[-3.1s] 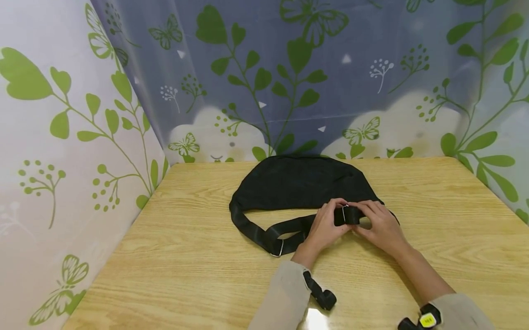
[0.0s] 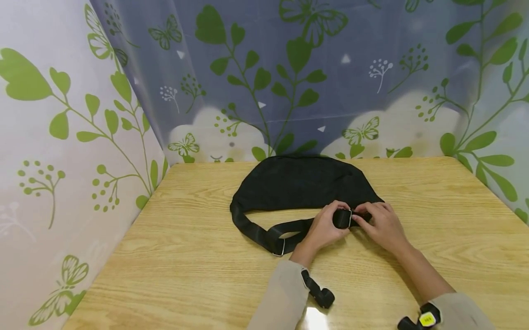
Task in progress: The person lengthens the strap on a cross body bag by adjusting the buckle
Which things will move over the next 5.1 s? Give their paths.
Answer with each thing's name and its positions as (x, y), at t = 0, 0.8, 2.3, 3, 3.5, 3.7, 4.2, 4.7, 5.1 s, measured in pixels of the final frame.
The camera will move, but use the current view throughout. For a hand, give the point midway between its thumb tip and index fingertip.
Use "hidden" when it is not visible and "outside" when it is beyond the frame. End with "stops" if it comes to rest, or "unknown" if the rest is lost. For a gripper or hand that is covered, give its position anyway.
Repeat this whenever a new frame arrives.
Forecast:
left hand: (344, 216) (341, 211) (343, 212) (339, 210) (336, 207) stops

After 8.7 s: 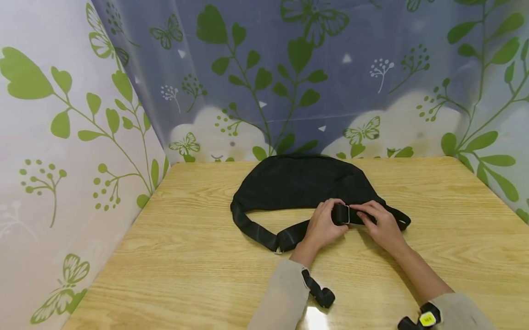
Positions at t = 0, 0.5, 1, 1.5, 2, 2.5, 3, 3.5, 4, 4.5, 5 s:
left hand: (341, 212) (339, 210) (334, 205) (333, 204) (343, 209) (341, 211) (341, 212) (312, 228) (284, 236) (259, 232) (249, 231)
right hand: (351, 209) (352, 208) (358, 205) (363, 203) (364, 203) (345, 214) (348, 215) (360, 219) (363, 220) (352, 232) (340, 244)

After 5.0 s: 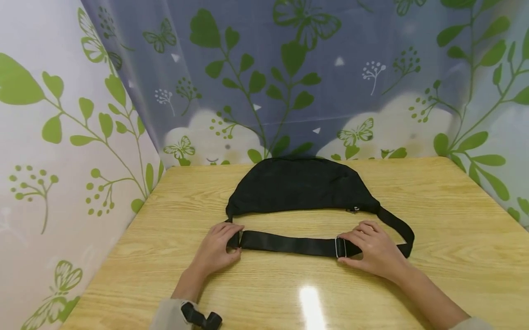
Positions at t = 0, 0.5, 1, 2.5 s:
left hand: (244, 234) (281, 235) (346, 245) (241, 209)
right hand: (335, 245) (345, 227) (371, 203) (371, 201)

